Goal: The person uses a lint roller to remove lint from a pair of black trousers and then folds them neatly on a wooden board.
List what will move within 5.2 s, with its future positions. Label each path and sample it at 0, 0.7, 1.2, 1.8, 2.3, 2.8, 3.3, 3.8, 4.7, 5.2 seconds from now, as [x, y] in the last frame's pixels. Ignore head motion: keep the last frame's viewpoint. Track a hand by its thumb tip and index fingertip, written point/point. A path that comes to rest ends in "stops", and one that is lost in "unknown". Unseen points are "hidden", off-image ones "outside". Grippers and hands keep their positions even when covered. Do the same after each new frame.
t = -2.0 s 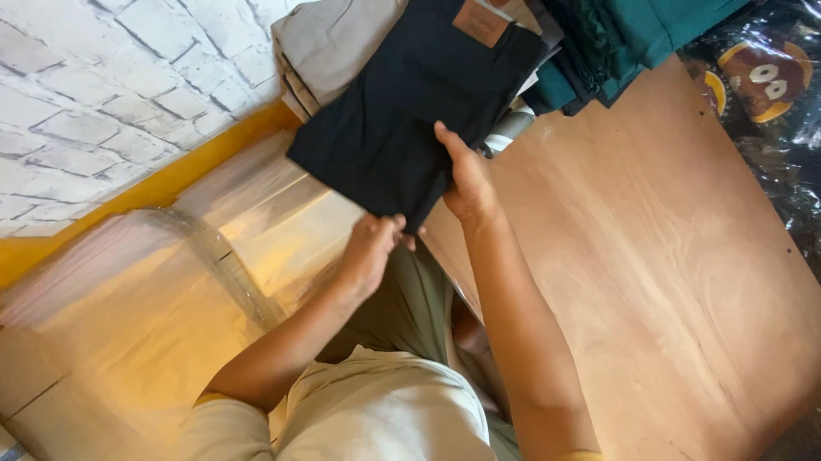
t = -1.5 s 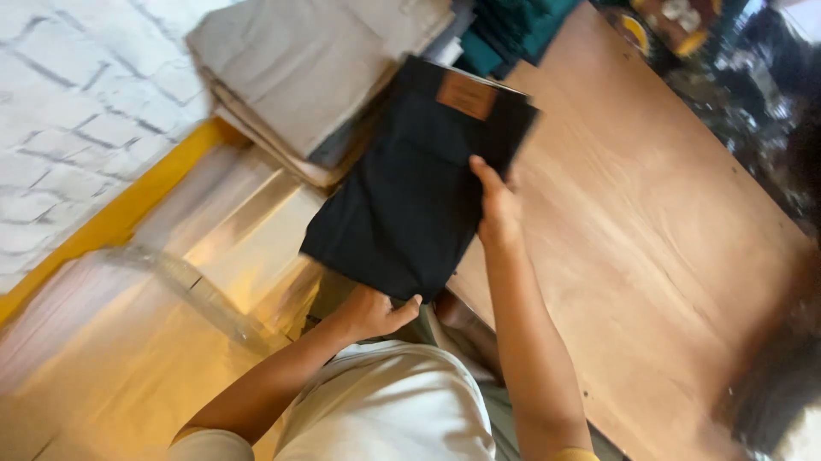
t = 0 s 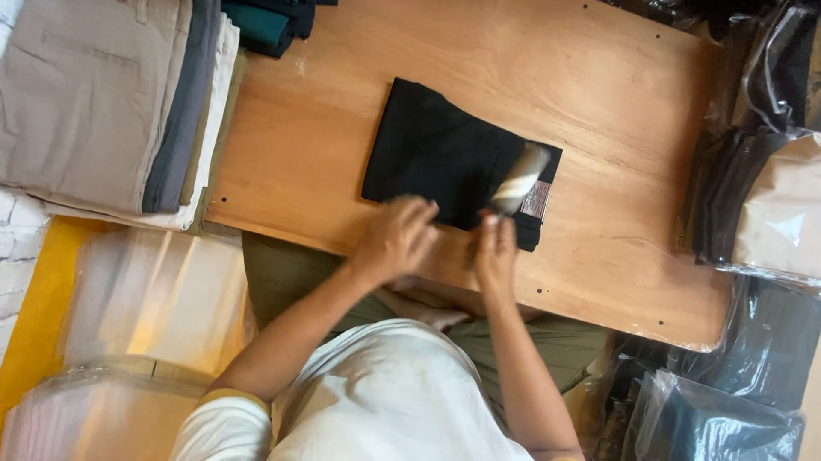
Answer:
black trousers: [455, 156] [455, 156] [455, 156] [455, 156] [455, 156] [455, 156] [455, 156] [455, 156] [487, 160] [475, 162]
lint roller: [516, 186] [545, 146] [520, 130] [523, 166] [538, 187] [504, 142] [538, 140] [583, 186] [591, 189] [596, 186]
left hand: [433, 231]/[437, 205] [403, 173]/[394, 143] [405, 174]/[396, 143] [404, 174]/[395, 143] [403, 174]/[394, 144] [399, 172]/[391, 140] [409, 171]/[393, 141] [412, 173]/[394, 145] [511, 245]/[519, 197] [468, 187]/[464, 180]
right hand: [487, 217]/[478, 212] [536, 188]/[541, 183] [512, 169]/[521, 162] [515, 216]/[519, 209] [524, 227]/[532, 222] [491, 185]/[503, 178] [524, 181]/[535, 176] [565, 221]/[574, 217] [525, 218]/[541, 232] [539, 215]/[561, 220]

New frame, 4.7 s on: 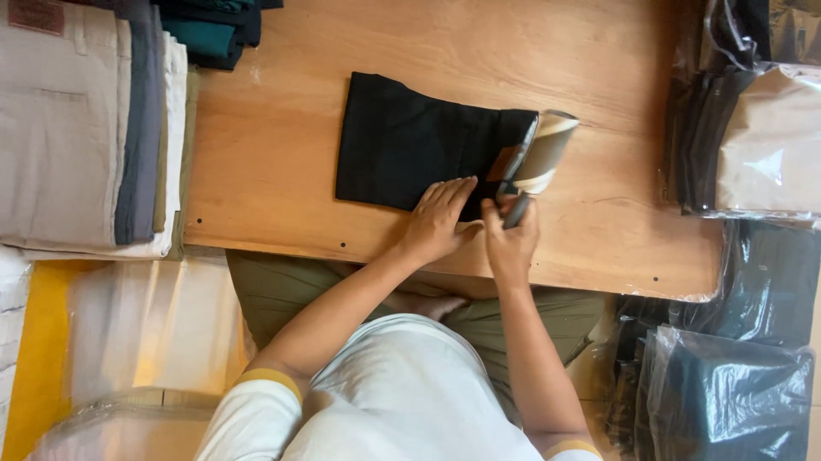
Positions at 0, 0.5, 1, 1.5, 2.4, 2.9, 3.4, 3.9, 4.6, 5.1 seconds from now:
black trousers: [434, 147] [427, 150] [372, 135] [424, 167] [434, 168] stops
lint roller: [540, 160] [552, 156] [577, 137] [638, 183] [577, 144] [554, 147] [552, 149] [544, 149] [461, 148] [421, 144]
left hand: [480, 228]/[479, 179] [425, 177]/[421, 170] [226, 135]/[220, 126] [244, 179]/[229, 172] [412, 171]/[406, 160] [460, 173]/[456, 122] [462, 138]/[448, 133] [378, 139]/[370, 113] [298, 137]/[288, 113] [285, 138]/[276, 115]
right hand: [486, 199]/[504, 211] [505, 193]/[528, 194] [530, 185]/[545, 194] [609, 215]/[624, 232] [561, 186]/[575, 178] [549, 187]/[561, 182] [548, 189]/[560, 184] [549, 190]/[560, 183] [493, 171]/[496, 159] [452, 175]/[454, 161]

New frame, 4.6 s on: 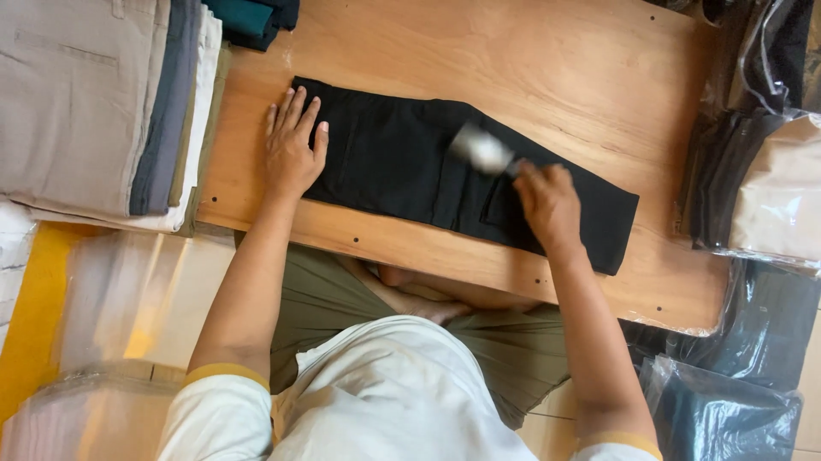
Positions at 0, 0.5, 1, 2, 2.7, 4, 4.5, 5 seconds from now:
lint roller: [488, 154] [449, 145] [413, 117] [620, 238] [626, 236] [560, 194] [500, 181] [351, 143]
left hand: [326, 124]/[319, 99] [315, 123]/[307, 99] [302, 121]/[298, 91] [320, 122]/[307, 99] [324, 120]/[314, 98] [324, 121]/[312, 101] [310, 117]/[301, 97] [290, 118]/[287, 91]
right hand: [518, 180]/[522, 168] [477, 179]/[480, 166] [440, 151]/[444, 136] [595, 268]/[605, 272] [604, 267]/[607, 274] [542, 234]/[553, 240] [480, 216]/[494, 220] [369, 186]/[376, 178]

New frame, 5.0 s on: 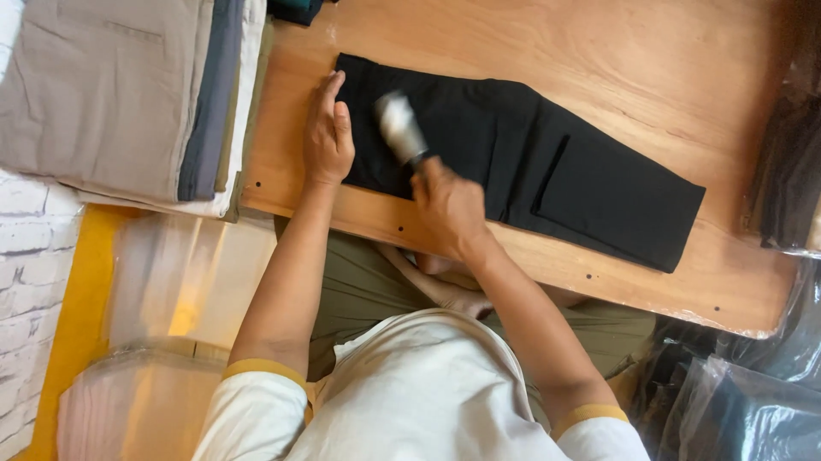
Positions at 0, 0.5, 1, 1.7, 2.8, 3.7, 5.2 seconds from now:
black trousers: [513, 154] [513, 154] [513, 154] [513, 154] [513, 154] [513, 154] [546, 162]
lint roller: [404, 133] [425, 100] [547, 149] [628, 194] [627, 188] [553, 161] [612, 164]
left hand: [343, 106]/[340, 76] [339, 106]/[336, 74] [355, 104]/[341, 79] [365, 105]/[348, 82] [361, 102]/[346, 77] [358, 101]/[343, 77] [476, 83]/[476, 57]
right hand: [421, 179]/[428, 171] [432, 148]/[439, 140] [525, 192]/[541, 191] [603, 235]/[619, 230] [600, 227]/[623, 221] [531, 205]/[556, 202] [583, 207]/[580, 213]

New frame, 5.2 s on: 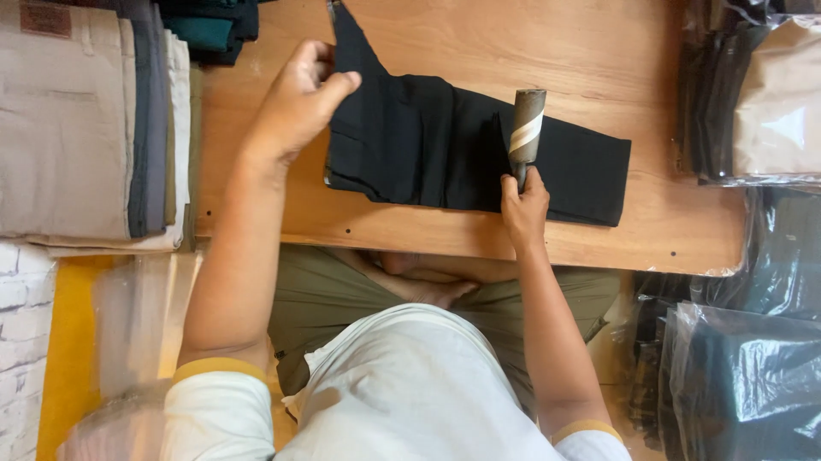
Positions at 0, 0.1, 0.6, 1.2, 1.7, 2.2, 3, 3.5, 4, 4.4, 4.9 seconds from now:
black trousers: [462, 143] [474, 144] [489, 149] [506, 155] [507, 156] [429, 148] [396, 150] stops
lint roller: [525, 133] [530, 135] [549, 137] [573, 144] [574, 140] [706, 137] [637, 138] [667, 123] [686, 106] [662, 116] [453, 160]
left hand: [351, 80]/[350, 59] [373, 77]/[369, 54] [408, 80]/[399, 58] [488, 142]/[474, 125] [422, 131]/[396, 124] [245, 108]/[219, 93] [223, 132]/[199, 127] [223, 131]/[199, 126] [224, 134]/[202, 126] [223, 129]/[196, 115] [369, 160]/[356, 132]
right hand: [510, 178]/[510, 185] [511, 180]/[512, 188] [524, 179]/[522, 183] [538, 178]/[537, 183] [538, 176]/[536, 179] [653, 180]/[655, 176] [619, 161]/[617, 186] [620, 161]/[633, 165] [629, 156]/[646, 152] [628, 148]/[646, 156] [484, 217]/[474, 187]

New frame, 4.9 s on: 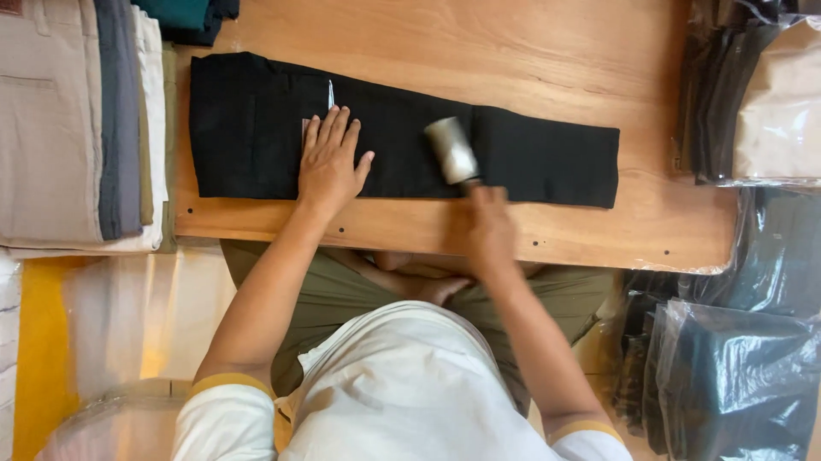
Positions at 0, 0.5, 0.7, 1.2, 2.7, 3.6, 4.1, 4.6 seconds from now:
lint roller: [455, 156] [438, 181] [523, 168] [488, 190] [475, 151] [455, 159] [430, 159] [623, 171]
left hand: [368, 154]/[355, 123] [374, 154]/[359, 122] [372, 153]/[358, 123] [373, 152]/[358, 123] [268, 104]/[225, 114] [339, 129]/[310, 106] [331, 134]/[311, 114] [331, 133]/[312, 112]
right hand: [485, 217]/[477, 186] [453, 236]/[455, 212] [520, 220]/[530, 206] [500, 248]/[506, 221] [478, 207]/[470, 200] [462, 216]/[466, 198] [436, 223]/[440, 196] [598, 202]/[615, 196]

